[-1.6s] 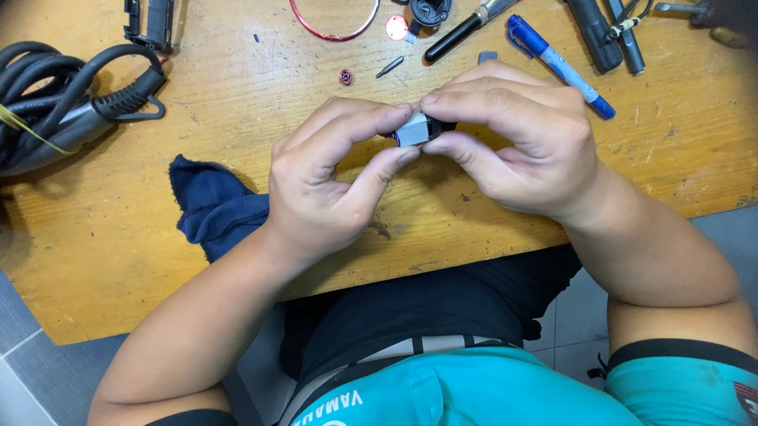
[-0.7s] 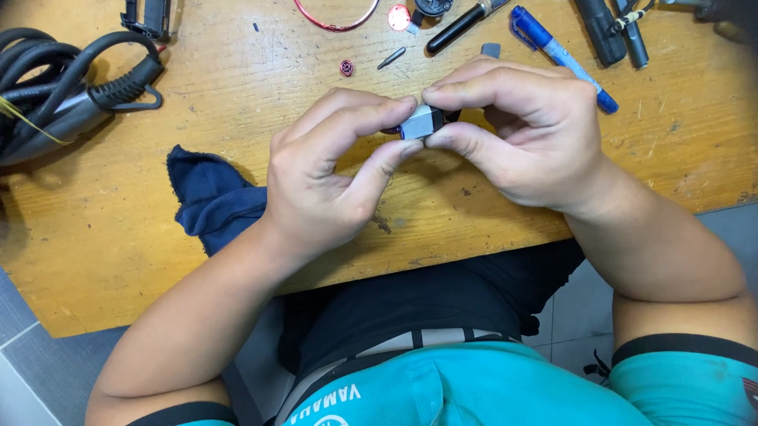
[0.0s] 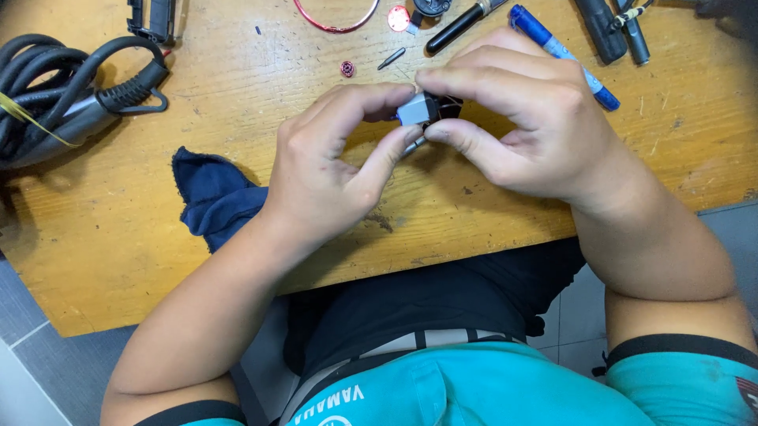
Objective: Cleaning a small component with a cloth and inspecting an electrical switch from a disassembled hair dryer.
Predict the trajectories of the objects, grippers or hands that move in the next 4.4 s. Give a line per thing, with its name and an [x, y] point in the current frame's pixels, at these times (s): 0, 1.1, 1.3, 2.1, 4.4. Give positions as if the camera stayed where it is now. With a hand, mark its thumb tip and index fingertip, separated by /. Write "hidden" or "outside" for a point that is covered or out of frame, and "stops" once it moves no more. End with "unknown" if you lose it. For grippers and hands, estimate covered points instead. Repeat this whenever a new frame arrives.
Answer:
small silver motor: [416, 110] [400, 134] [400, 134] [400, 134] [404, 127]
left hand: [416, 130]/[409, 96] outside/[597, 421] outside outside [409, 145]/[402, 97]
right hand: [423, 128]/[423, 81] [475, 46]/[474, 39] [466, 55]/[468, 52] [457, 59]/[446, 31] [756, 292]/[677, 230]

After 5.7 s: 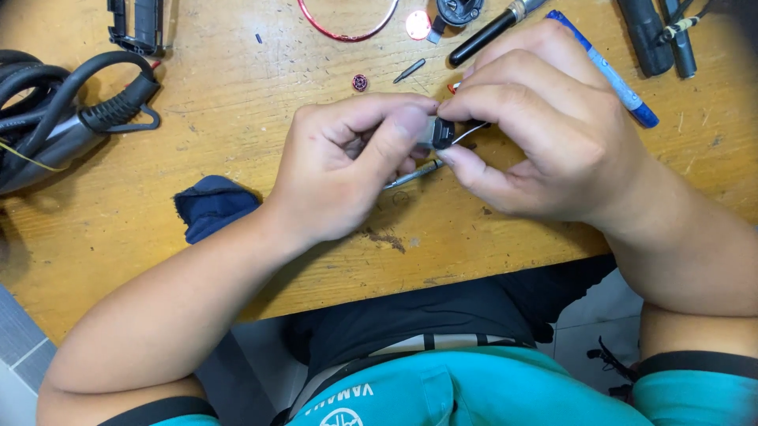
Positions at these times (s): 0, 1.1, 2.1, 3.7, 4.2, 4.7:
small silver motor: [431, 131] [422, 129] [434, 147] [433, 149] [432, 147] [430, 142]
blue marker pen: [606, 71] [606, 71] [596, 66] [554, 106] stops
black-handled screwdriver: [644, 33] hidden [620, 6] [615, 41] stops
long dark grey precision screwdriver: [681, 40] hidden hidden hidden hidden [727, 39]
left hand: [415, 118]/[436, 111] [420, 154]/[440, 112] [434, 170]/[450, 127] [433, 171]/[451, 129] [432, 172]/[449, 127] [428, 165]/[450, 123]
right hand: [436, 139]/[451, 105] [617, 16]/[628, 32] [636, 39]/[660, 24] unknown

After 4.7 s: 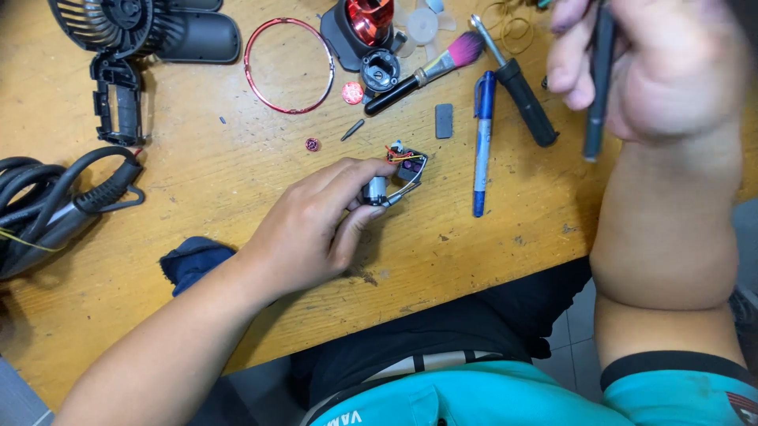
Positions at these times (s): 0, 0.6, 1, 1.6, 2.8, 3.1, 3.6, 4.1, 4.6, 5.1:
small silver motor: [375, 189] [378, 190] [380, 184] [379, 185] [350, 179] [352, 178] [350, 180] [359, 178] [362, 175] [364, 174]
long dark grey precision screwdriver: [599, 80] [640, 14] [597, 48] [556, 16] [613, 99] stops
clear plastic cup of bits: hidden outside outside outside [554, 182] stops
left hand: [379, 208]/[391, 171] [382, 212]/[394, 170] [383, 201]/[394, 163] [381, 203]/[393, 164] [359, 198]/[355, 158] [360, 199]/[357, 158] [359, 200]/[356, 159] [366, 198]/[367, 157] [369, 197]/[371, 155] [370, 196]/[376, 153]
right hand: outside/[562, 14] outside outside outside [672, 153]/[669, 96] [635, 146]/[618, 113] [545, 188]/[548, 190] [548, 188]/[533, 180] [542, 181]/[535, 180] [574, 188]/[574, 173]

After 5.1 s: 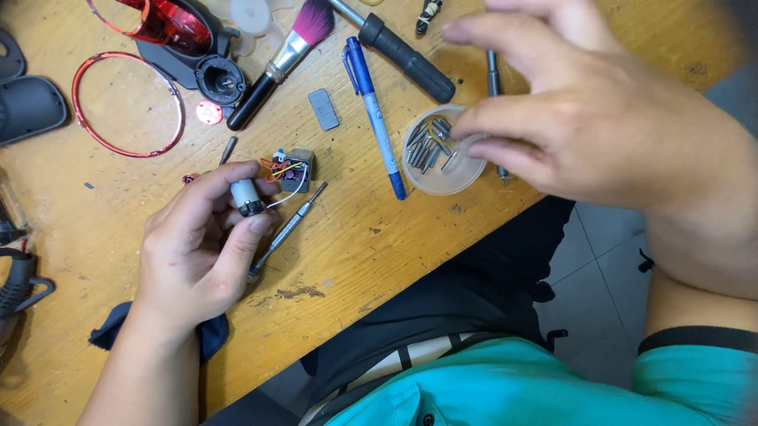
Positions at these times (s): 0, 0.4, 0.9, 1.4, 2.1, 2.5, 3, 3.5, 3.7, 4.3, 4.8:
small silver motor: [246, 196] [239, 194] [240, 193] [237, 191] [246, 190] [246, 188] [245, 188] [247, 192] [249, 192] [188, 159] [214, 164]
black switch with colored wires: [294, 170] [294, 170] [294, 170] [294, 170] [294, 170] [294, 170] [294, 170] [294, 170] [294, 170] [275, 165] [269, 163]
long dark grey precision screwdriver: [494, 85] [494, 85] [494, 85] [494, 85] [580, 141] hidden hidden hidden hidden [284, 206] [275, 207]
dark metal screwdriver bit: hidden hidden [475, 137] [528, 85] [528, 85] [528, 85] [530, 79] hidden hidden hidden [194, 187]
left hand: [262, 217]/[252, 170] [254, 218]/[246, 169] [255, 218]/[247, 168] [252, 214]/[244, 167] [261, 213]/[253, 164] [260, 213]/[253, 161] [261, 211]/[254, 161] [258, 214]/[253, 165] [259, 215]/[256, 168] [196, 184]/[204, 128] [230, 184]/[219, 131]
right hand: [473, 144]/[470, 127] [447, 141]/[441, 144] [494, 127]/[498, 120] [536, 49]/[546, 35] [567, 40]/[549, 56] [477, 149]/[474, 136] [524, 89]/[541, 63] [438, 217]/[443, 207] [462, 173]/[469, 162] [217, 129]/[228, 138] [201, 195]/[226, 173]

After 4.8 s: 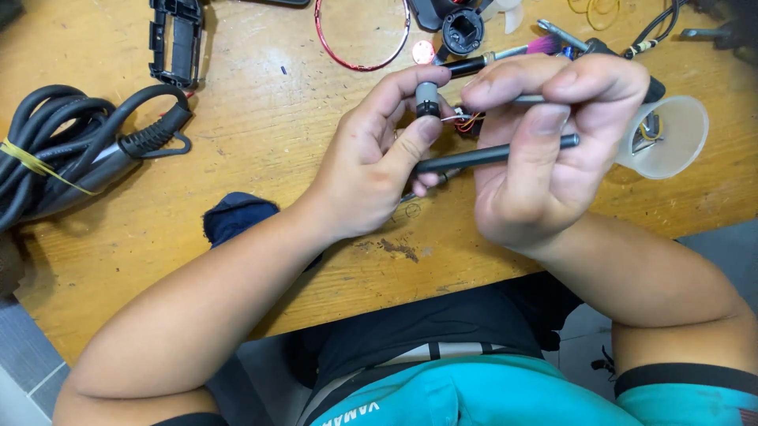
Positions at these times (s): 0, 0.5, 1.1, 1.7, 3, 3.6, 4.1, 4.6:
small silver motor: [428, 99] [395, 79] [393, 83] [393, 83] [373, 81] [398, 105] [411, 125] [416, 125]
long dark grey precision screwdriver: [495, 154] [459, 128] [441, 117] [458, 122] [447, 107] [550, 170] [621, 141] [648, 93]
dark metal screwdriver bit: [529, 98] [600, 66] [559, 72] [547, 83] [523, 58] [483, 36] [445, 129] [449, 135]
left hand: [438, 122]/[445, 75] [404, 98]/[410, 54] [403, 100]/[410, 59] [404, 102]/[409, 59] [393, 105]/[383, 47] [413, 132]/[410, 69] [424, 147]/[425, 83] [428, 149]/[426, 83]
right hand: [547, 105]/[560, 98] [637, 57]/[635, 39] [585, 69]/[591, 45] [585, 70]/[591, 44] [481, 100]/[473, 47] [506, 143]/[493, 75] [496, 146]/[496, 118] [506, 132]/[503, 104]

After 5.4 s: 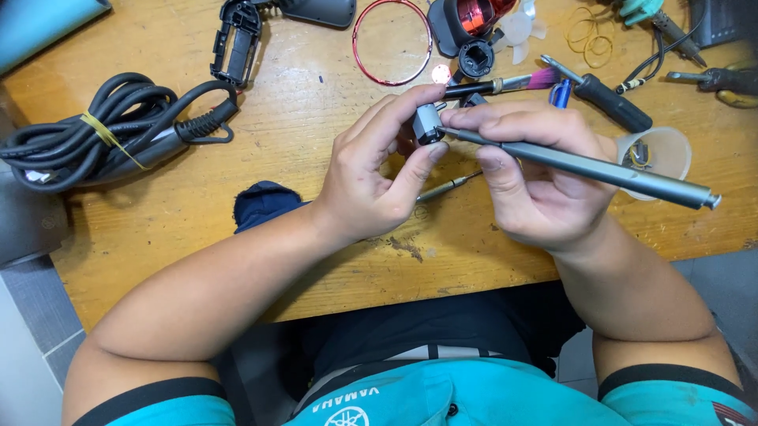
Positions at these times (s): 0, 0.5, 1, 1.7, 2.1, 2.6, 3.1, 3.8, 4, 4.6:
small silver motor: [429, 123] [430, 123] [431, 126] [433, 130] [433, 131] [432, 135] [431, 137] [432, 138] [431, 138] [431, 121]
long dark grey precision screwdriver: [586, 167] [585, 172] [590, 165] [590, 161] [593, 161] [591, 186] [558, 216] [529, 239] [517, 246] [565, 197]
dark metal screwdriver bit: [448, 130] [448, 130] [450, 132] [451, 136] [451, 136] [451, 142] [447, 146] [446, 151] [445, 152] [454, 128]
left hand: [438, 147]/[439, 91] [437, 146]/[438, 94] [433, 143]/[443, 94] [432, 144]/[447, 101] [435, 146]/[446, 101] [430, 148]/[447, 104] [431, 153]/[445, 108] [431, 154]/[444, 110] [431, 156]/[444, 112] [437, 140]/[440, 94]
right hand: [481, 150]/[487, 129] [476, 149]/[488, 128] [480, 148]/[488, 130] [483, 149]/[491, 133] [483, 150]/[491, 133] [477, 161]/[484, 146] [465, 175]/[471, 159] [458, 185]/[464, 168] [457, 192]/[462, 174] [475, 161]/[481, 140]

